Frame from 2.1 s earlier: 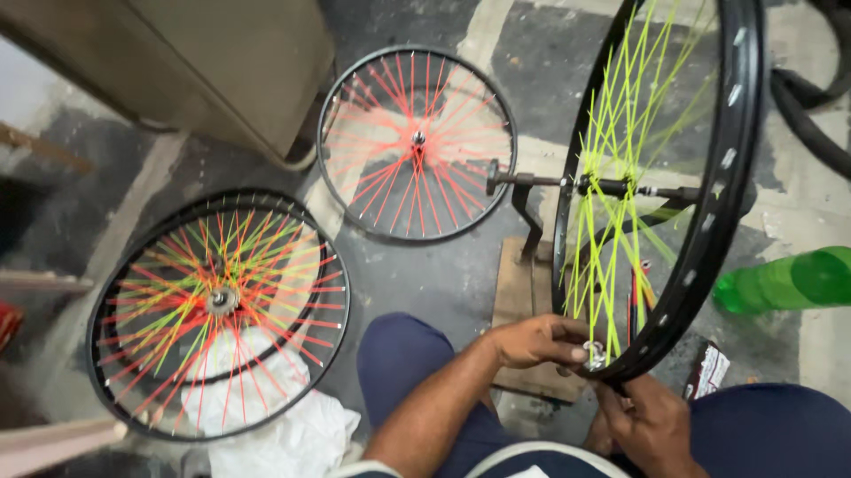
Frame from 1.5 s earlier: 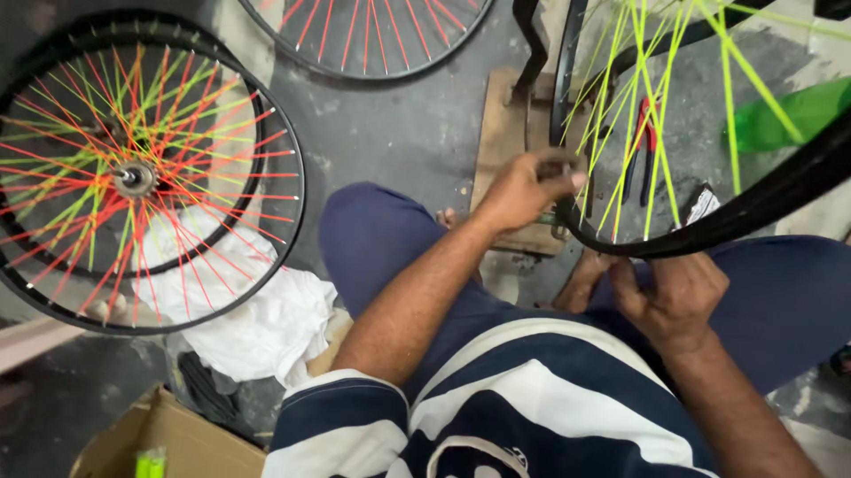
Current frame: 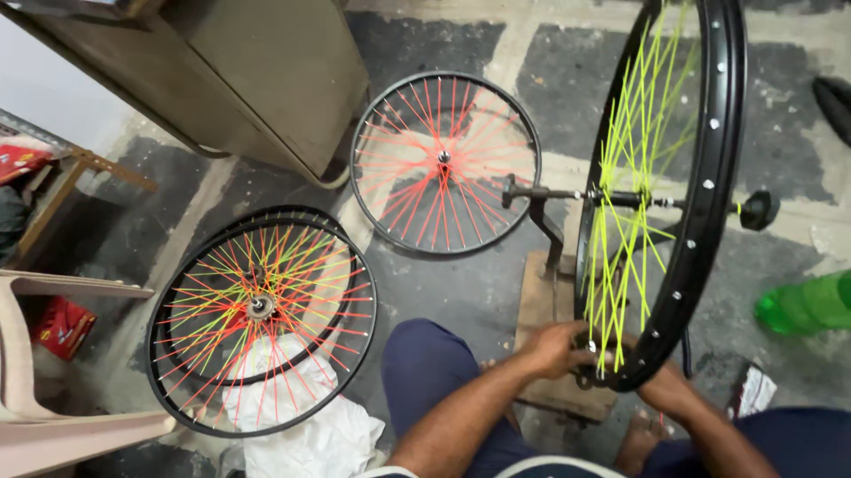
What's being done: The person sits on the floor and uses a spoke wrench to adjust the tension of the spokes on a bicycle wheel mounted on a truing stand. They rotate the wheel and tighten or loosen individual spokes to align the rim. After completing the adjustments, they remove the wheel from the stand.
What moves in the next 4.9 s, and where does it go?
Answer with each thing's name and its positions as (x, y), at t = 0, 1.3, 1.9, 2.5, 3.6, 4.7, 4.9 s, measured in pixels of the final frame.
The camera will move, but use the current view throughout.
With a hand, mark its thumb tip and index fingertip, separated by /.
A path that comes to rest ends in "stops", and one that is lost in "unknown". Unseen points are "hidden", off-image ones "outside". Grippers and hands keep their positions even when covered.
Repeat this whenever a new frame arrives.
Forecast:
black bicycle wheel with neon yellow spokes: (652, 197) (666, 311) (665, 316) (667, 317) (654, 300) (684, 286) (682, 279)
small round metal spoke wrench: (589, 347) hidden (619, 372) hidden (635, 346) (619, 342) (611, 339)
left hand: (596, 358)/(592, 331) (577, 401)/(583, 374) (581, 403)/(584, 375) (582, 401)/(583, 375) (584, 390)/(584, 366) (618, 351)/(622, 326) (623, 347)/(616, 315)
right hand: (612, 362)/(604, 344) (636, 340)/(645, 329) (621, 360)/(619, 375) (631, 360)/(625, 366) (631, 341)/(632, 335) (625, 360)/(630, 342) (625, 383)/(626, 359)

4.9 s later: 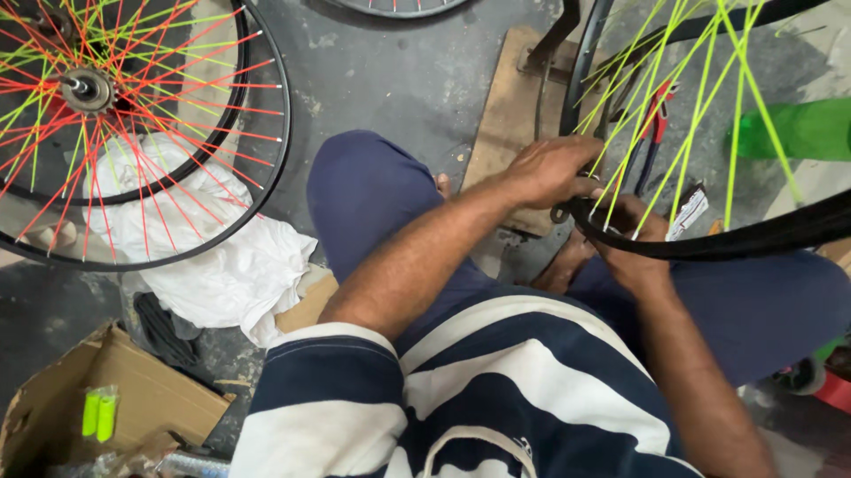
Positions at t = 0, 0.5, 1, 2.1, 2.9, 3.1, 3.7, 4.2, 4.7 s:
black bicycle wheel with neon yellow spokes: (702, 113) (723, 98) (729, 112) (729, 105) (711, 124) (709, 127) (714, 125) (725, 107) (790, 117)
small round metal spoke wrench: (586, 177) (613, 222) (578, 156) (593, 178) (613, 183) (597, 187) (592, 190) (586, 186) (608, 158)
left hand: (598, 188)/(601, 148) (608, 227)/(634, 215) (592, 169)/(586, 145) (601, 175)/(583, 172) (620, 150)/(609, 89) (617, 149)/(609, 85) (595, 206)/(607, 170) (579, 200)/(582, 164) (696, 282)/(694, 241)
right hand: (587, 224)/(595, 199) (628, 254)/(636, 243) (615, 241)/(633, 236) (604, 201)/(616, 179) (621, 187)/(624, 164) (605, 193)/(605, 175) (605, 203)/(610, 186) (583, 191)/(582, 174) (613, 161)/(619, 150)

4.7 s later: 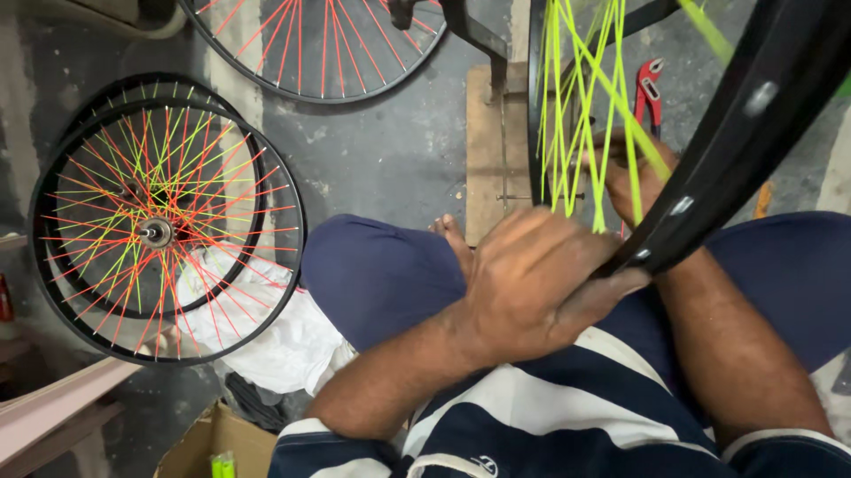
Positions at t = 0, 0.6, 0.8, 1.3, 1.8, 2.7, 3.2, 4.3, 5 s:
black bicycle wheel with neon yellow spokes: (665, 113) (654, 145) (654, 145) (655, 146) (655, 137) (650, 143) (647, 145) (645, 143) (637, 142)
left hand: (623, 292)/(603, 254) (537, 272)/(540, 242) (534, 272)/(535, 244) (538, 271)/(539, 243) (606, 324)/(566, 267) (495, 187)/(485, 185) (490, 194)/(483, 197) (528, 262)/(529, 238) (537, 280)/(529, 253)
right hand: (585, 159)/(593, 145) (584, 160)/(595, 143) (583, 163)/(595, 151) (584, 164)/(595, 152) (582, 160)/(593, 147) (584, 155)/(593, 144) (578, 156)/(589, 143) (575, 158)/(584, 144) (568, 161)/(578, 147)

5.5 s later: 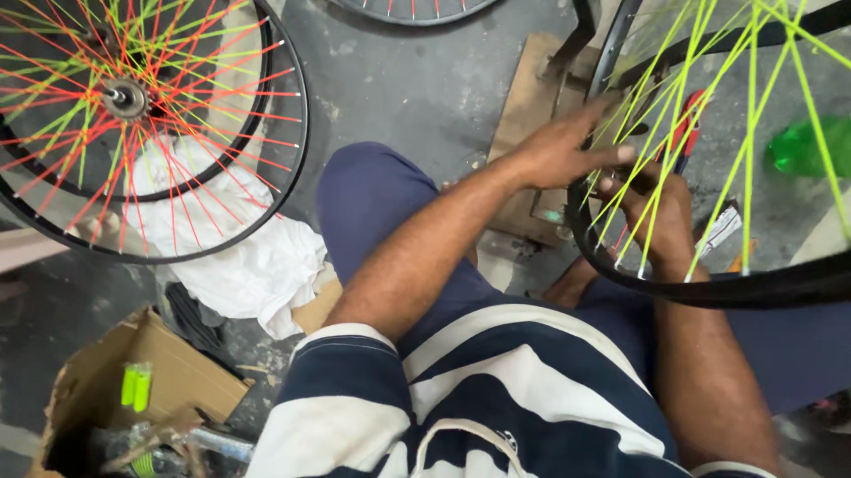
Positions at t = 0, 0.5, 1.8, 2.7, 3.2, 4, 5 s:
black bicycle wheel with neon yellow spokes: (711, 139) (731, 160) (718, 162) (705, 153) (729, 161) (722, 176) (722, 172)
small round metal spoke wrench: (609, 175) hidden hidden (586, 200) hidden hidden (584, 192)
left hand: (627, 149)/(613, 88) (617, 166)/(612, 106) (608, 160)/(602, 103) (612, 162)/(608, 102) (615, 178)/(607, 121) (610, 180)/(602, 136) (607, 173)/(604, 110)
right hand: (603, 183)/(608, 165) (580, 195)/(620, 181) (602, 197)/(598, 173) (577, 211)/(595, 193) (601, 186)/(600, 163) (581, 194)/(580, 176) (572, 196)/(577, 161)

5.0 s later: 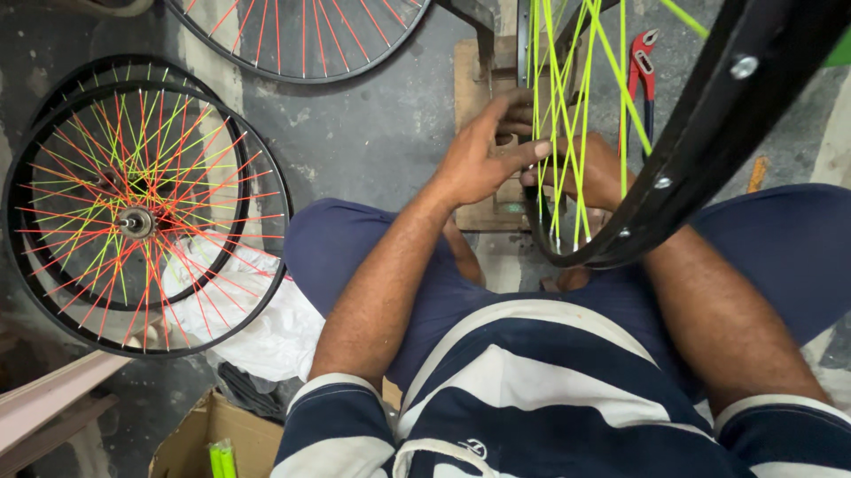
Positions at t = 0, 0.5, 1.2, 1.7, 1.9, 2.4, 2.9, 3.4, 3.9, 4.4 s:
black bicycle wheel with neon yellow spokes: (658, 113) (653, 111) (644, 118) (643, 119) (643, 118) (644, 119) (640, 116) (646, 119) stops
small round metal spoke wrench: (535, 173) (532, 170) (587, 108) (581, 113) (585, 111) (583, 112) (589, 108) (595, 114) (594, 159) (593, 196)
left hand: (544, 149)/(527, 90) (540, 137)/(523, 94) (526, 254)/(529, 221) (528, 253)/(531, 223) (527, 252)/(529, 224) (528, 249)/(529, 223) (563, 274)/(545, 240) (522, 243)/(521, 212) (532, 247)/(532, 216) (531, 248)/(531, 218)
right hand: (524, 181)/(518, 146) (537, 173)/(534, 144) (591, 121)/(593, 101) (583, 121)/(586, 101) (582, 117)/(588, 101) (587, 118)/(587, 99) (589, 116)/(589, 97) (593, 115)/(593, 99) (621, 105)/(596, 110) (581, 181)/(574, 176)

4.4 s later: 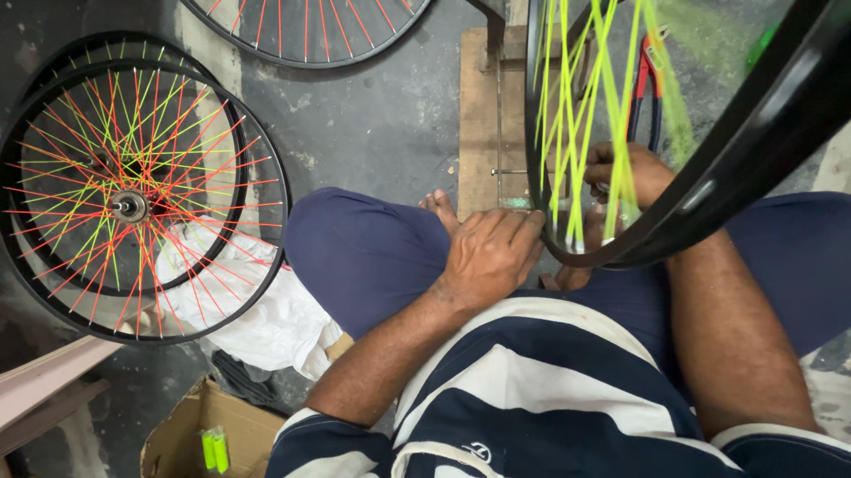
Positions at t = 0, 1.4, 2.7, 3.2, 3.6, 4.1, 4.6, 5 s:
black bicycle wheel with neon yellow spokes: (665, 117) (665, 117) (652, 76) (661, 80) (677, 94) (666, 114) stops
small round metal spoke wrench: (598, 190) (595, 135) (560, 142) (554, 149) hidden hidden hidden hidden
left hand: (536, 243)/(537, 212) (539, 244)/(543, 220) (559, 115)/(561, 97) (551, 115)/(554, 92) (615, 286)/(600, 227) (537, 248)/(541, 218) (545, 258)/(548, 227) (556, 262)/(553, 239)
right hand: (587, 173)/(580, 168) (594, 135)/(600, 153) (556, 159)/(563, 123) (551, 160)/(550, 127) (570, 125)/(576, 108) (588, 122)/(596, 107) stops

